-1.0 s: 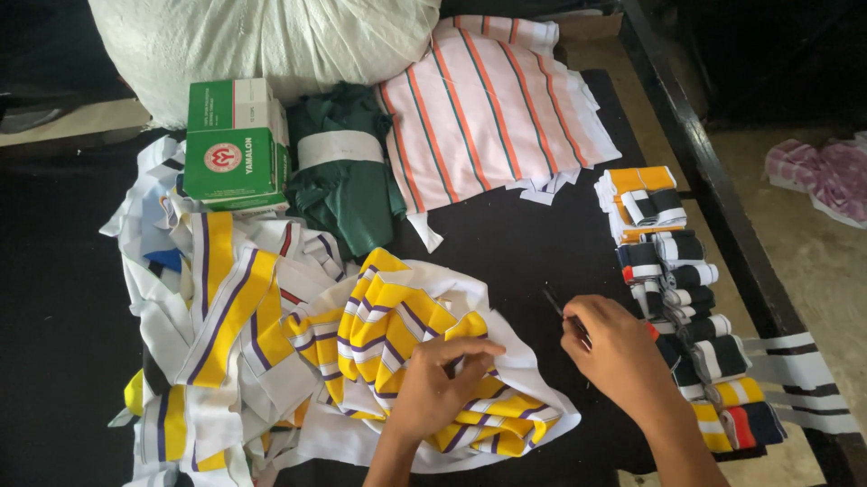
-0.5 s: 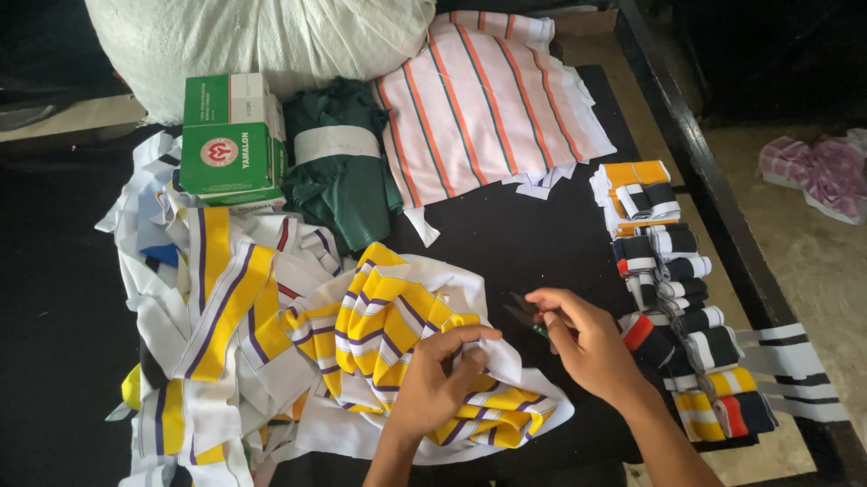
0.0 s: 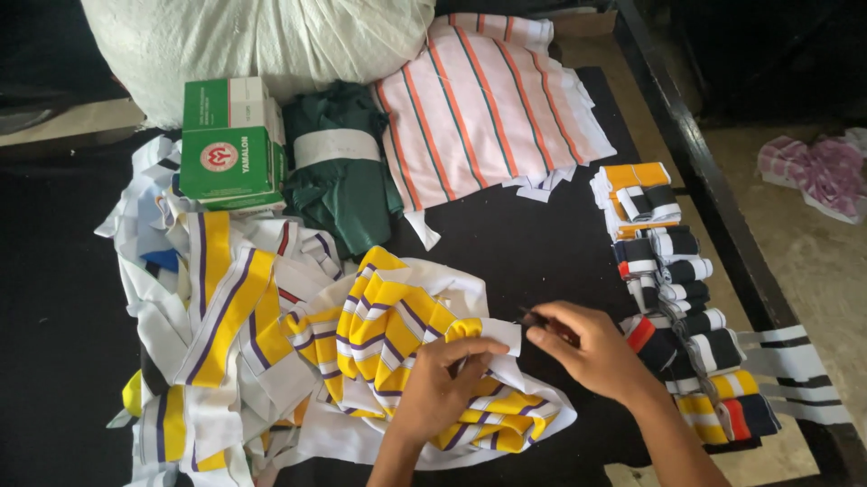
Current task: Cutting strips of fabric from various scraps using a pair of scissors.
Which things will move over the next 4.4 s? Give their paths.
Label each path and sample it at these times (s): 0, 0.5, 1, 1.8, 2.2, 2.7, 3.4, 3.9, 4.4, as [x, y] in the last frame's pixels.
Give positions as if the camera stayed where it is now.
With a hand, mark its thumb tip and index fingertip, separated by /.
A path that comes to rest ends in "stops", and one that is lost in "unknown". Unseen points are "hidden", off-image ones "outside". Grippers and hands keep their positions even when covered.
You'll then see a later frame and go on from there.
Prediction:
red and green thread snips: [542, 325] [545, 352] [544, 354] [551, 332] stops
navy fabric bundle with red stripe: [650, 344] [650, 344] [650, 344] [647, 341] [670, 336] [663, 329] [660, 331] [648, 335] [654, 337]
left hand: [493, 356]/[509, 347] [500, 362]/[503, 332] [501, 362]/[504, 329] [492, 349]/[499, 328] stops
right hand: [532, 336]/[525, 324] [540, 363]/[523, 351] [539, 365]/[524, 355] [644, 361]/[652, 326] [667, 351]/[683, 333] [660, 340]/[682, 341] [663, 345]/[668, 328] [649, 346]/[651, 336] [651, 349]/[661, 321]

